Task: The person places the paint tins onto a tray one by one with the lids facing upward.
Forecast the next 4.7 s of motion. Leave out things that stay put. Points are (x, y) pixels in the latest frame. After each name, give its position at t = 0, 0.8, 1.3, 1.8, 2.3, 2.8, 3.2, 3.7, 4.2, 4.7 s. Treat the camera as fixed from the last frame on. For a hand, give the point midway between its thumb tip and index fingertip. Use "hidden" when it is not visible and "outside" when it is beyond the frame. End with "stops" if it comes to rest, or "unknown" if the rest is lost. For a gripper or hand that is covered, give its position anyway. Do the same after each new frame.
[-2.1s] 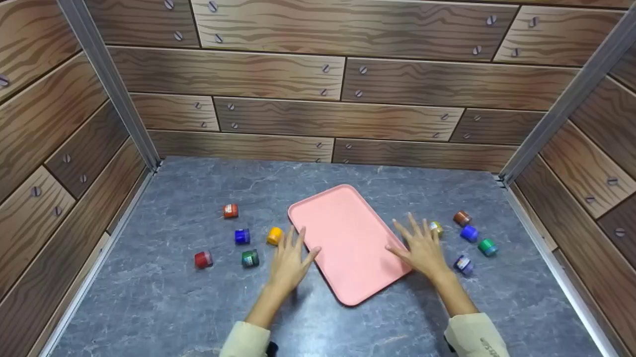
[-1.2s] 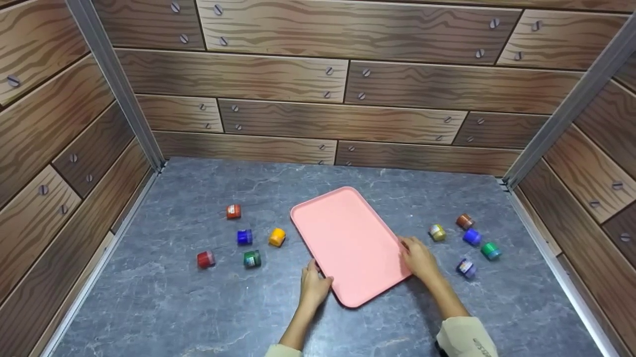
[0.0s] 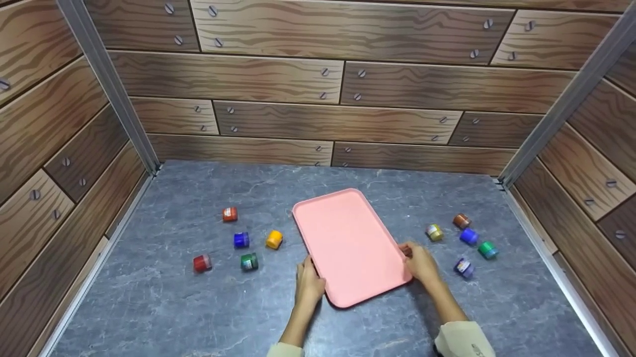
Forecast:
purple paint tin: (464, 268) (464, 268) (464, 268) (464, 268) (464, 268) (464, 268) (464, 269) (456, 266) (453, 263) (451, 262)
left hand: (325, 269) (323, 261) (322, 256) (322, 270) stops
right hand: (410, 256) (411, 264) (412, 269) (410, 267) (410, 268) (461, 258) (477, 272) (463, 266) (456, 264) (454, 263)

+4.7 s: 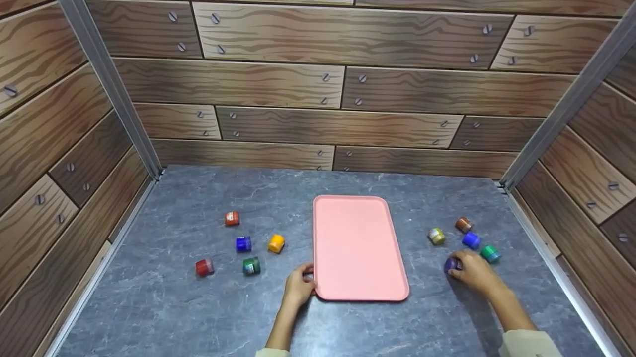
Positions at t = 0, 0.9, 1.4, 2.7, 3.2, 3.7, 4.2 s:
purple paint tin: (453, 266) (436, 260) (420, 263) (397, 281) stops
right hand: (456, 267) (437, 262) (421, 265) (403, 283) (403, 287) (405, 282) (429, 253)

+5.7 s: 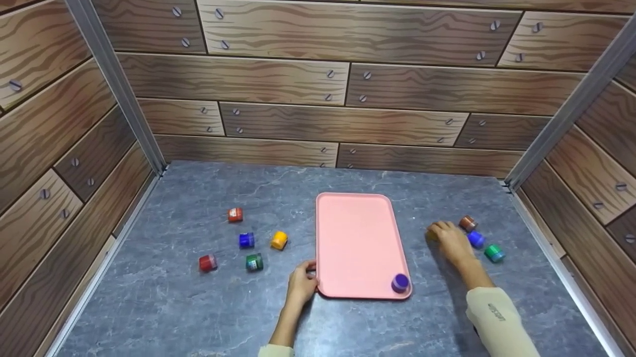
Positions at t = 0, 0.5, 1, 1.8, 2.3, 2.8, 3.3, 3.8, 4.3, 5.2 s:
yellow paint tin: (433, 235) (436, 236) (434, 237) (422, 242) (414, 250) (405, 255) (397, 257) (396, 261) stops
right hand: (441, 237) (441, 239) (439, 240) (426, 246) (417, 254) (409, 259) (403, 259) (402, 261) (404, 263) (416, 258)

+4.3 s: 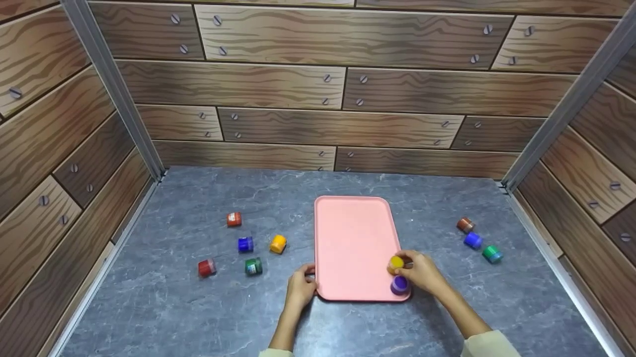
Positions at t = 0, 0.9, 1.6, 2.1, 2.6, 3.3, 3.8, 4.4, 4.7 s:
bright green paint tin: (492, 254) (492, 254) (492, 254) (492, 254) (490, 257) (491, 258) (491, 259) (484, 255) (477, 251)
right hand: (403, 264) (414, 259) (476, 231) (493, 254) (497, 259) (498, 261) (494, 261) (486, 257) (479, 254)

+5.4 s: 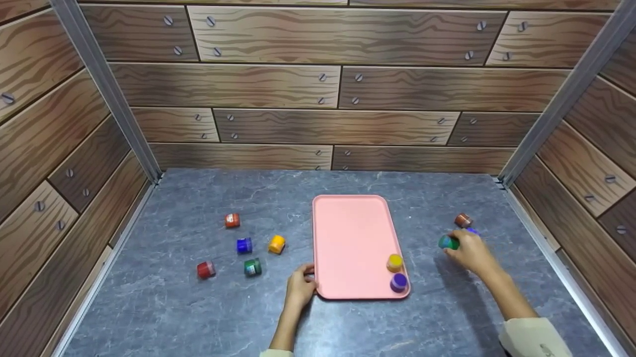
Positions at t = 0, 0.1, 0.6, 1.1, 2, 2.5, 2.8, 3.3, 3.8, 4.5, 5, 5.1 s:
bright green paint tin: (449, 243) (447, 243) (437, 243) (423, 240) (400, 238) (394, 240) (391, 241) stops
right hand: (452, 245) (450, 245) (440, 244) (426, 242) (406, 242) (401, 242) (399, 243) (397, 244) (398, 245) (404, 243) (449, 224) (458, 223)

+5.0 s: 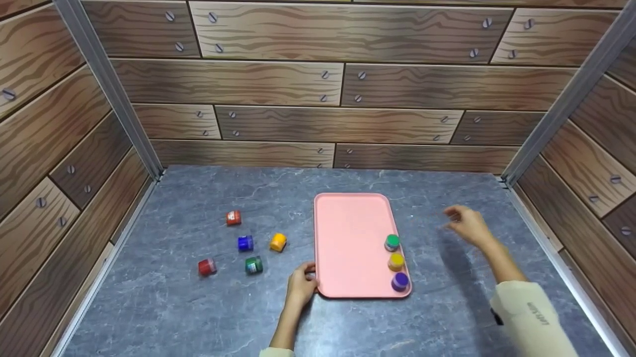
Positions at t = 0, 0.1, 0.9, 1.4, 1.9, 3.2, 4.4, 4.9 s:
blue paint tin: (473, 236) (473, 236) (471, 239) (464, 241) (464, 239) (447, 227) (410, 221) (398, 219)
right hand: (452, 223) (460, 223) (478, 242) (474, 241) (469, 240) (448, 229) (413, 224) (403, 222)

